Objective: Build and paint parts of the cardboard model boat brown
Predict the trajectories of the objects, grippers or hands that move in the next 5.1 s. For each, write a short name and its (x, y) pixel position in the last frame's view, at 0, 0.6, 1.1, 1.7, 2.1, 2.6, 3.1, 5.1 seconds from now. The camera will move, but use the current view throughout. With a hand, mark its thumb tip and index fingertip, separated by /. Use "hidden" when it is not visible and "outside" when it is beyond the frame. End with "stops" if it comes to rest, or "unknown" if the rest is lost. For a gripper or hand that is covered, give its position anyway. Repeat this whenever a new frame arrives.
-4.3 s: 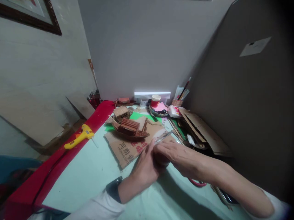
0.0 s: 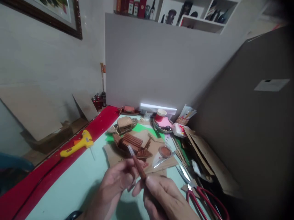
long brown paintbrush: hidden outside (204, 188) (207, 174) (217, 176) (208, 169) (207, 171) (226, 179)
left hand: (132, 170)/(139, 162) (122, 185)/(116, 187) (146, 199)/(142, 214) (170, 185)/(163, 193) (159, 173)/(151, 185) (162, 165)/(159, 170) (144, 165)/(140, 169) unknown

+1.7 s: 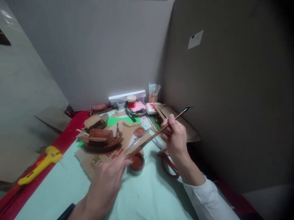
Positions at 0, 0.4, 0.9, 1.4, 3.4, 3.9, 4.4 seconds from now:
long brown paintbrush: (155, 134) (162, 133) (166, 131) (165, 133) (162, 132) (157, 132) (153, 133)
left hand: (129, 158)/(129, 168) (121, 152)/(116, 166) (130, 144)/(128, 150) (108, 152)/(108, 158) unknown
right hand: (169, 113)/(165, 125) (188, 108)/(182, 118) (178, 113)/(174, 119) (173, 114)/(171, 122) (158, 126)/(157, 137) (150, 129)/(152, 141) (148, 127)/(150, 138)

